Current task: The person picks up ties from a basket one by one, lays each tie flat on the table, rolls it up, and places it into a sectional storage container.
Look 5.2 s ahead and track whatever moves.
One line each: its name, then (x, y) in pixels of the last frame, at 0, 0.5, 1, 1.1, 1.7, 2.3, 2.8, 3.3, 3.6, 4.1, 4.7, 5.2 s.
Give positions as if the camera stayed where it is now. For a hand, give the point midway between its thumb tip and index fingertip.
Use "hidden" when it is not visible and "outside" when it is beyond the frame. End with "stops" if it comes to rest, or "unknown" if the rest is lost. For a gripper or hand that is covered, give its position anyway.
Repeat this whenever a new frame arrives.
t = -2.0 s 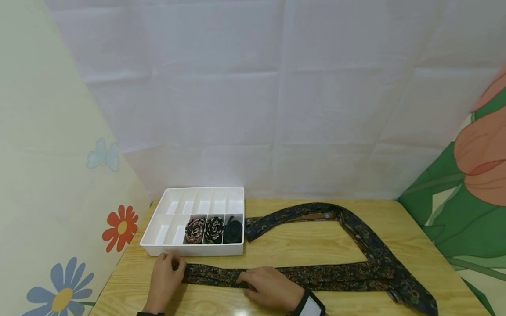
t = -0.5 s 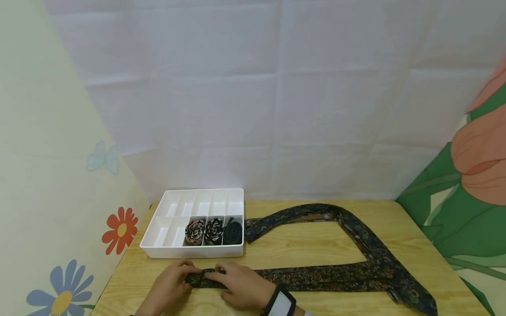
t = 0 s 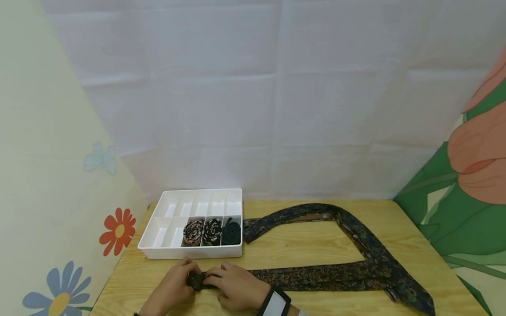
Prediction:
dark brown floral tie: (294, 278) (294, 278) (295, 279) (295, 279) (294, 279) (293, 280) (292, 279) (290, 279) (289, 280) (286, 280) stops
left hand: (206, 285) (213, 283) (217, 284) (217, 285) (226, 285) (229, 287) (234, 288) (236, 291) (235, 290) (238, 290) stops
right hand: (220, 291) (220, 288) (223, 285) (222, 286) (229, 286) (230, 288) (234, 289) (236, 291) (237, 292) (240, 292) (241, 291) (243, 287)

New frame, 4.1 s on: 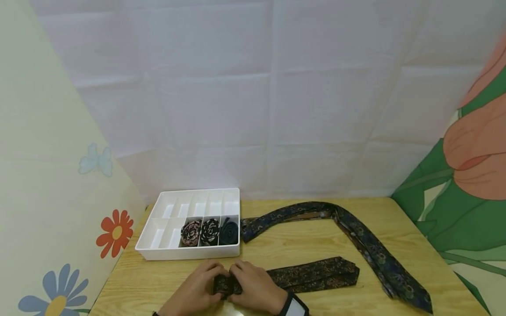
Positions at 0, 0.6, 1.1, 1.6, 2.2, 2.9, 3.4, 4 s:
dark brown floral tie: (283, 279) (281, 279) (281, 280) (281, 280) (280, 280) (279, 279) (241, 286) (243, 286)
left hand: (235, 289) (238, 291) (239, 287) (241, 288) (244, 291) (248, 290) stops
right hand: (238, 291) (238, 290) (241, 287) (243, 289) (246, 291) (248, 290) (249, 290) (252, 291)

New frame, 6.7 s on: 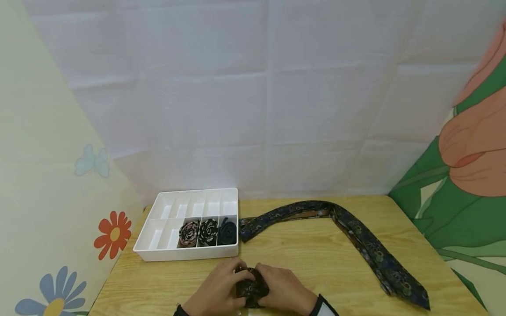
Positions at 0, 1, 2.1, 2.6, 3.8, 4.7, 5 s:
dark brown floral tie: (251, 288) (252, 287) (247, 277) (245, 268) (205, 204) (194, 201) (195, 201)
left hand: (262, 291) (260, 272) (260, 270) (260, 269) (214, 202) (203, 200) (204, 201)
right hand: (263, 291) (266, 291) (262, 273) (261, 269) (245, 233) (245, 237) (245, 237)

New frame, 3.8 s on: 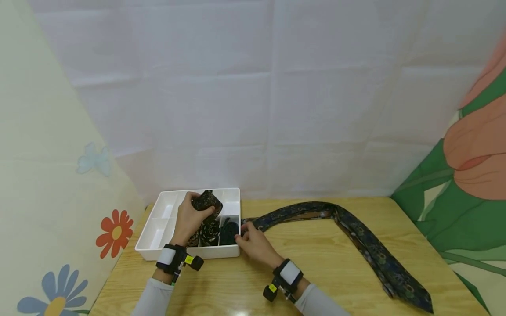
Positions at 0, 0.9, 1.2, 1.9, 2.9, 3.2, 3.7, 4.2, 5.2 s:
dark brown floral tie: (207, 204) (197, 200) (198, 201) (199, 202) (201, 206) (201, 206) (201, 205) (198, 208) (198, 208)
left hand: (216, 202) (205, 200) (206, 201) (209, 200) (207, 206) (207, 207) (217, 213) (246, 251) (249, 263)
right hand: (247, 233) (246, 237) (247, 237) (246, 239) (246, 238) (246, 237) (262, 233) (265, 247) (275, 265)

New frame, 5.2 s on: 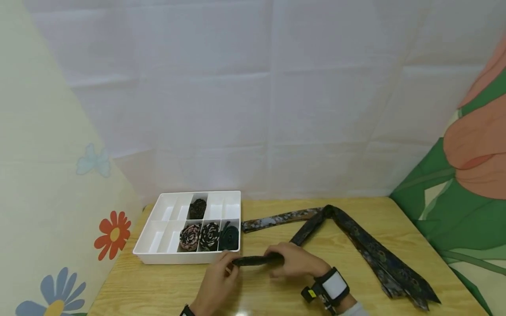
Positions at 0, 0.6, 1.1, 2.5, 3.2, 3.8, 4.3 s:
navy patterned tie: (340, 219) (291, 256) (276, 261) (277, 283) (280, 280) (305, 278) (299, 278)
left hand: (250, 263) (197, 263) (163, 267) (153, 273) (159, 273) (172, 270) (175, 272)
right hand: (276, 266) (304, 258) (331, 257) (377, 279) (326, 272) (272, 289) (255, 289)

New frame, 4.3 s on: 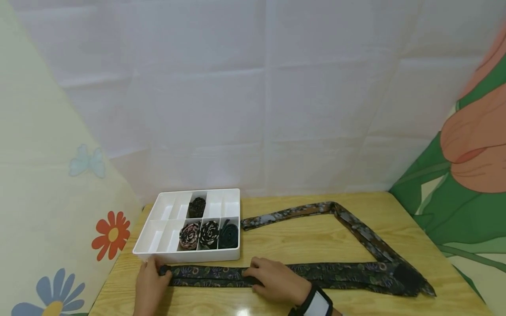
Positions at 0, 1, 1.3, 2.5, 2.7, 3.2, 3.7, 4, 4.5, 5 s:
navy patterned tie: (299, 273) (306, 274) stops
left hand: (176, 272) (200, 270) (207, 271) (210, 287) (211, 287) (219, 283) (216, 285) (219, 282) (224, 284) (224, 282)
right hand: (256, 285) (255, 285) (254, 285) (221, 284) (218, 286) (218, 285) (220, 284) (222, 284) (225, 283) (227, 282)

